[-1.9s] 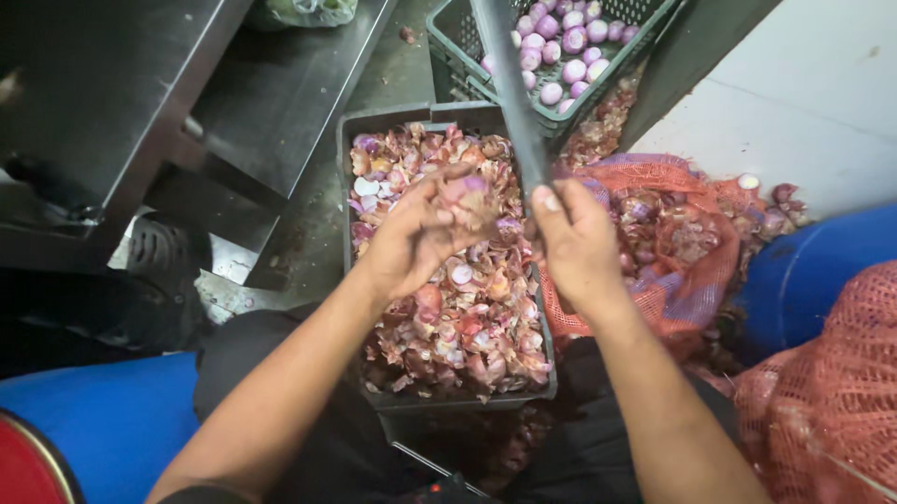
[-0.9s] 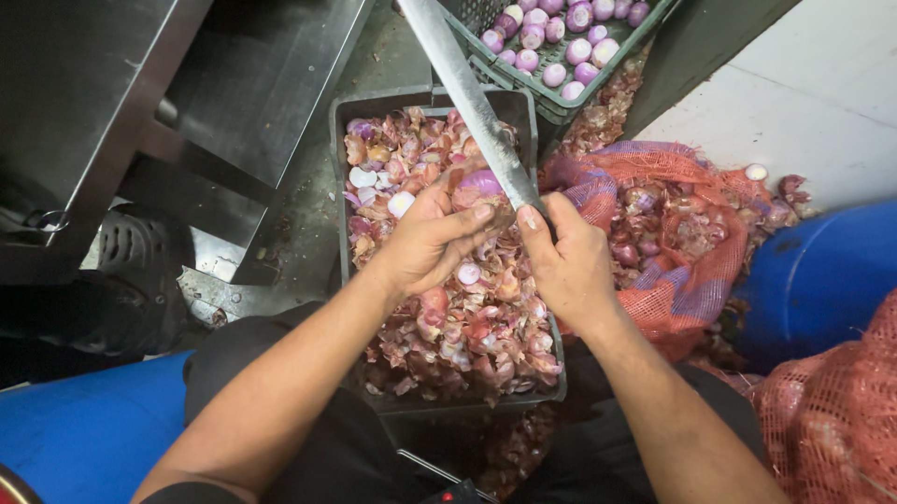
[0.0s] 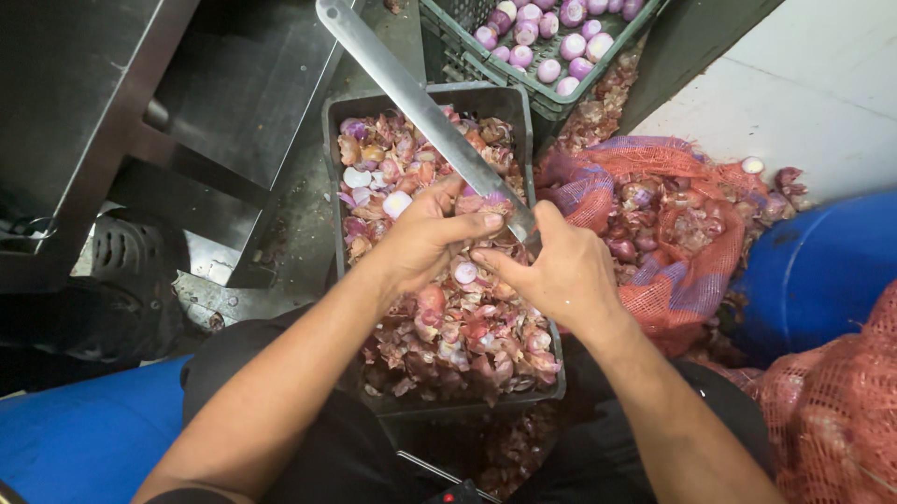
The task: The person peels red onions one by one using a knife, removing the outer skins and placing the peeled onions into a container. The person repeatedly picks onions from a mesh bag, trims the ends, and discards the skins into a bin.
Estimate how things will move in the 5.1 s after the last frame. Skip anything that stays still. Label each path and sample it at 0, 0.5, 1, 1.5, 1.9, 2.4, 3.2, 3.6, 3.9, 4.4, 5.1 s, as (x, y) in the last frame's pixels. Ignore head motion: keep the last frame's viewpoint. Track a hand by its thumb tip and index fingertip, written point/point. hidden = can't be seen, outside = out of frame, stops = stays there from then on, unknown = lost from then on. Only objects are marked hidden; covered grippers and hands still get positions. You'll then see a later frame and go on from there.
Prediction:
long steel knife: (457, 151) (476, 138) (458, 145) (441, 139) (475, 147) (446, 172) (575, 139) (543, 138) (545, 139) (545, 135) (562, 140)
large red onion: (484, 211) (492, 220) (487, 214) (476, 198) (493, 213) (420, 141) (481, 195) (481, 200) (493, 220) (487, 212) (498, 221)
left hand: (494, 222)/(501, 181) (497, 243)/(511, 186) (499, 225)/(497, 176) (501, 208)/(480, 162) (468, 184)/(503, 186) (430, 179)/(415, 104) (475, 224)/(477, 152) (474, 236)/(474, 147) (483, 253)/(495, 167) (487, 245)/(486, 155) (483, 255)/(505, 190)
right hand: (483, 258)/(534, 234) (480, 263)/(539, 227) (476, 253)/(522, 233) (478, 227)/(500, 230) (501, 238)/(498, 235) (505, 252)/(527, 242) (542, 219)/(557, 200) (524, 226)/(543, 198) (530, 227)/(548, 199) (541, 205)/(552, 201) (532, 217)/(547, 202)

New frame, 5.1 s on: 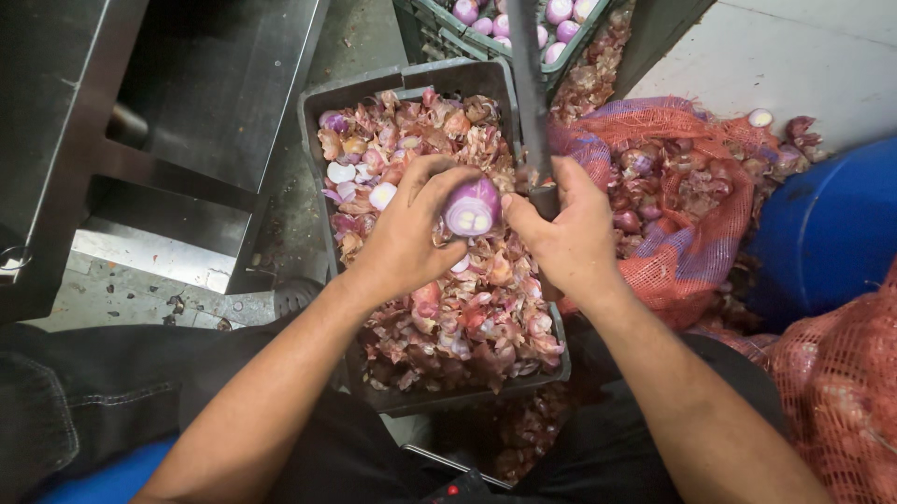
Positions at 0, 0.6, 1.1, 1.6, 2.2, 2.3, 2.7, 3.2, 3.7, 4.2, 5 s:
long steel knife: (531, 112) (514, 111) (464, 128) (586, 121) (445, 132) (439, 130) (408, 135) (358, 211) (559, 110) (487, 117) (476, 121)
large red onion: (472, 206) (450, 158) (439, 199) (443, 183) (437, 199) (431, 192) (463, 200) (444, 152) (466, 146) (478, 177) (479, 198)
left hand: (461, 242)/(475, 172) (451, 196)/(435, 126) (433, 193)/(457, 175) (434, 190)/(453, 149) (412, 137)/(451, 141) (405, 129)/(446, 128) (439, 144)/(480, 176) (408, 125)/(452, 135) (441, 166)/(464, 128) (473, 199)/(478, 145) (467, 239)/(487, 170)
right hand: (507, 198)/(523, 180) (529, 191)/(537, 179) (489, 226)/(504, 212) (533, 199)/(548, 190) (496, 215)/(499, 241) (493, 218)/(498, 243) (477, 231)/(484, 245) (465, 246)/(473, 261) (539, 210)/(533, 224) (516, 210)/(517, 220) (496, 216)/(513, 209)

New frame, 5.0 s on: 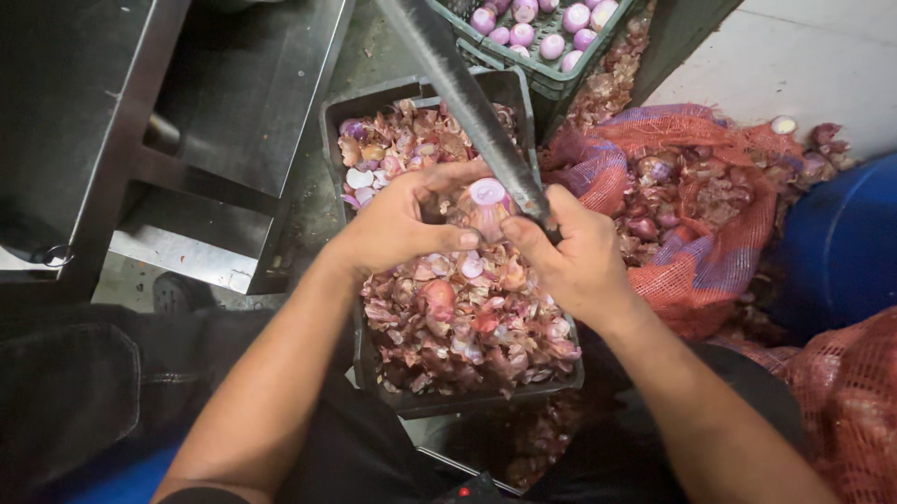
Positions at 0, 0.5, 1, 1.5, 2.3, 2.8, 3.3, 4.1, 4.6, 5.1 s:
long steel knife: (484, 129) (505, 124) (400, 188) (571, 145) (553, 146) (562, 130) (599, 86) (529, 456) (522, 463) (629, 227)
large red onion: (488, 204) (487, 198) (472, 174) (509, 179) (490, 195) (405, 165) outside hidden hidden hidden
left hand: (475, 245)/(495, 176) (484, 247)/(488, 161) (484, 205)/(457, 144) (498, 233)/(478, 155) (459, 175)/(496, 181) (383, 138)/(421, 158) outside/(473, 11) (244, 128)/(304, 128) (221, 141)/(290, 134) (178, 132)/(249, 125)
right hand: (504, 222)/(521, 215) (516, 216)/(533, 203) (500, 267)/(511, 245) (511, 224)/(535, 200) (520, 240)/(526, 210) (533, 230)/(539, 206) (601, 186)/(614, 165) (560, 444)/(548, 445) (563, 457)/(553, 450) (668, 289)/(664, 263)

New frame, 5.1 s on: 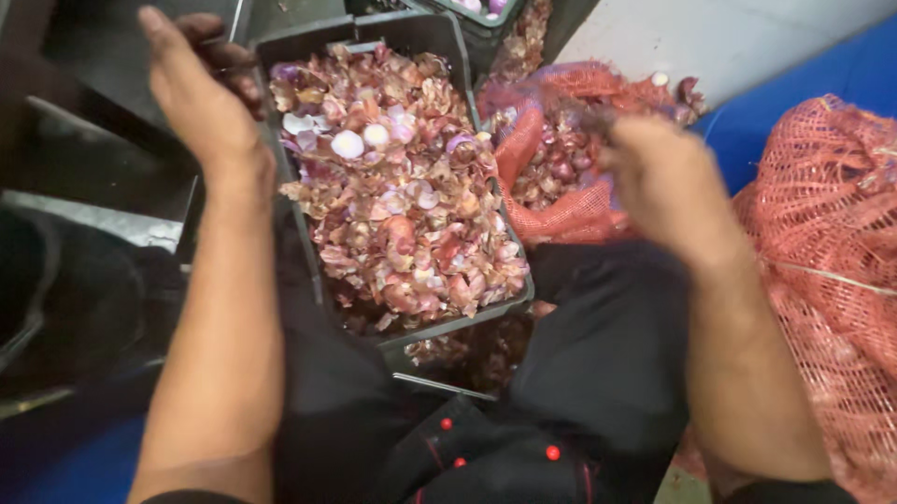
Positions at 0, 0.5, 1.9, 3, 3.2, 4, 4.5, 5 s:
long steel knife: (575, 112) (487, 14) outside (416, 14) (418, 18) (413, 42) (409, 44) (439, 32)
small red onion: hidden hidden (494, 121) (429, 92) (435, 91) (412, 82) (445, 96) (455, 101)
left hand: (153, 17)/(220, 27) (544, 190)/(546, 181) (513, 134)/(494, 89) (429, 95)/(434, 77) (432, 98)/(436, 75) (413, 86)/(419, 76) (436, 93)/(448, 87) (438, 104)/(449, 81)
right hand: (605, 160)/(602, 138) (505, 72)/(513, 62) (535, 43)/(540, 37) (472, 90)/(470, 111) (471, 88)/(470, 112) (467, 99)/(474, 123) (456, 111)/(458, 117) (462, 108)/(456, 132)

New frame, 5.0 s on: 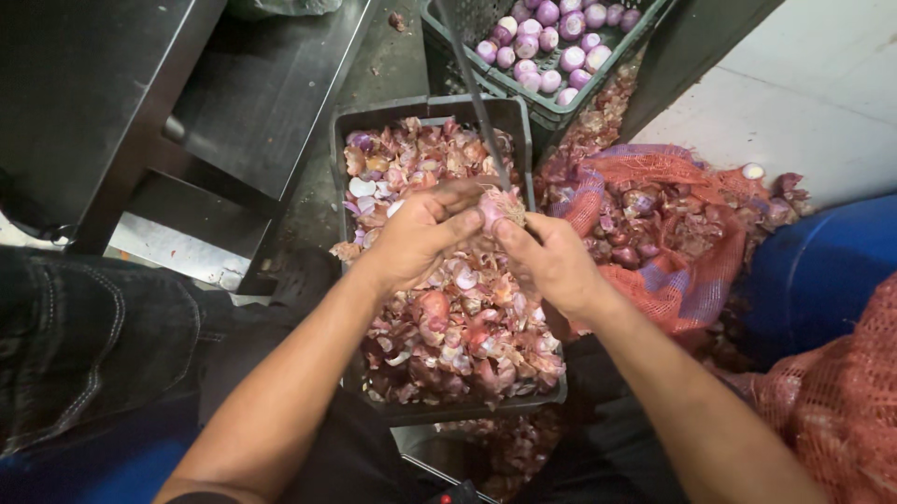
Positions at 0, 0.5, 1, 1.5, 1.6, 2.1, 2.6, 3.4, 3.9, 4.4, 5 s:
long steel knife: (491, 147) (493, 145) (410, 263) (496, 129) (498, 139) (465, 147) (452, 160) (480, 165) (461, 140) (383, 210) (558, 134)
small red onion: (499, 211) (498, 211) (483, 182) (442, 174) (440, 185) (468, 209) (453, 201) (468, 178) (483, 197) (450, 171) (494, 210)
left hand: (479, 217)/(496, 187) (480, 231)/(492, 180) (481, 205)/(479, 169) (455, 195)/(437, 150) (446, 196)/(441, 157) (471, 214)/(479, 187) (456, 201)/(464, 185) (452, 194)/(477, 160) (473, 206)/(483, 176) (431, 173)/(431, 149) (466, 204)/(476, 182)
right hand: (503, 227)/(494, 244) (506, 232)/(509, 242) (508, 267)/(538, 258) (539, 193)/(530, 213) (527, 206)/(530, 221) (507, 216)/(514, 238) (496, 229)/(502, 249) (511, 221)/(500, 262) (500, 211)/(532, 225) (470, 257)/(483, 262) (520, 216)/(533, 204)

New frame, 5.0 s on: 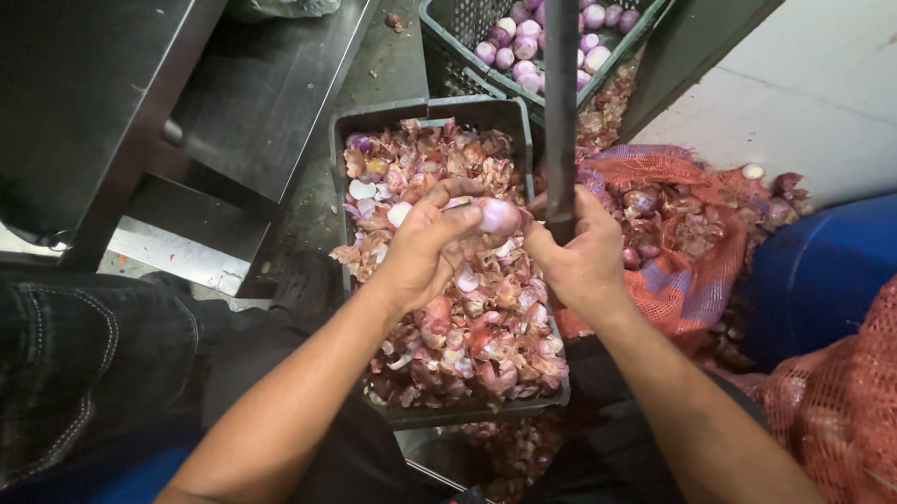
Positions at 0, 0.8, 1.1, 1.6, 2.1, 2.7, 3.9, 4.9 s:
long steel knife: (561, 140) (588, 143) (527, 171) (428, 187) (519, 135) (430, 210) (428, 231) (414, 293)
small red onion: (498, 216) (459, 186) (472, 196) (471, 193) (489, 214) (487, 241) (480, 237) (478, 241)
left hand: (470, 210)/(479, 188) (448, 198)/(453, 155) (471, 219)/(462, 161) (474, 222)/(459, 166) (483, 230)/(485, 191) (478, 233)/(499, 213) (465, 214)/(492, 203) (464, 220)/(493, 212)
right hand: (523, 222)/(535, 210) (558, 219)/(566, 207) (539, 223)/(541, 209) (517, 234)/(512, 199) (542, 213)/(544, 200) (510, 260)/(542, 256) (495, 272)/(542, 259) (498, 287)/(535, 276)

